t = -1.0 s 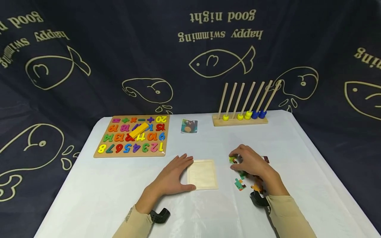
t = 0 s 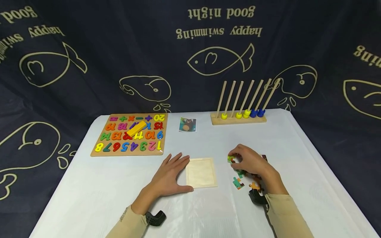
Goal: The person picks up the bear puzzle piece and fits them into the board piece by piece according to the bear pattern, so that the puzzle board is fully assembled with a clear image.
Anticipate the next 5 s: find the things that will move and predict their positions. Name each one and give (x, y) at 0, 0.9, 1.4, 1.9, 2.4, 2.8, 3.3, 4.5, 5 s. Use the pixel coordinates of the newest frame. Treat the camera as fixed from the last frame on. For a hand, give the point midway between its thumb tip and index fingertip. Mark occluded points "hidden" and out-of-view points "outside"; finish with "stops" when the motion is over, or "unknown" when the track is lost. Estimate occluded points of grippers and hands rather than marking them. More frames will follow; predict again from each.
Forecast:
lime green corner puzzle piece: (231, 159) (209, 163) (198, 165) (196, 165) (192, 164) stops
right hand: (231, 162) (208, 166) (198, 167) (200, 170) (197, 171) (206, 160) (243, 153) (251, 157) (247, 157)

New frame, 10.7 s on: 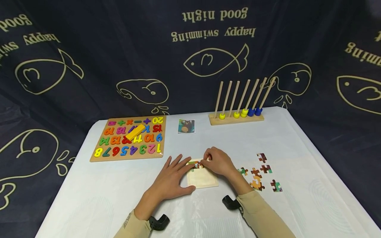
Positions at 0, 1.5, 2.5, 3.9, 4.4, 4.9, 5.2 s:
dark brown corner puzzle piece: (262, 157) (263, 158) (242, 157) (207, 164) stops
right hand: (204, 162) (263, 158) (241, 160) (208, 161) stops

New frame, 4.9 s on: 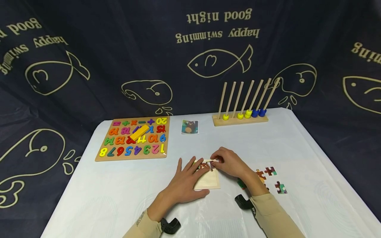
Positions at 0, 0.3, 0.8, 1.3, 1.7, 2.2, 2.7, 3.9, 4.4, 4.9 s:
teal green edge puzzle piece: (246, 174) (246, 174) (246, 174) (246, 174) (246, 174) (246, 174) (245, 176) (246, 172) (237, 170) (219, 171)
right hand: (212, 162) (212, 162) (212, 162) (212, 163) (212, 162) (232, 164) (244, 185) (248, 175) (239, 172) (219, 173)

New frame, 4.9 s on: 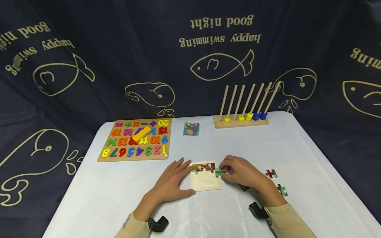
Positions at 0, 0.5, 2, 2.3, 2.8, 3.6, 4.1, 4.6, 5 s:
teal green edge puzzle piece: (220, 173) (204, 174) (197, 175) stops
left hand: (194, 180) (194, 180) (194, 183) (195, 183) (195, 183) (195, 184) (195, 185) (199, 180) (201, 181)
right hand: (220, 174) (204, 175) (203, 172) (203, 173) (204, 171) (204, 172) (230, 164) (260, 175) (261, 179)

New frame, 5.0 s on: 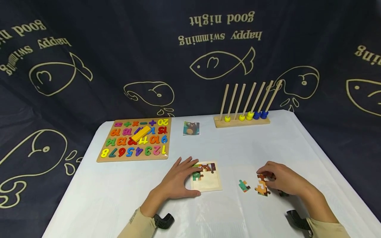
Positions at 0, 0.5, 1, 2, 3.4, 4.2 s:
brown and orange bear-face puzzle piece: (262, 178) (255, 170) (231, 170) (205, 174) stops
right hand: (262, 179) (256, 171) (231, 170) (208, 172) (210, 173) (242, 170)

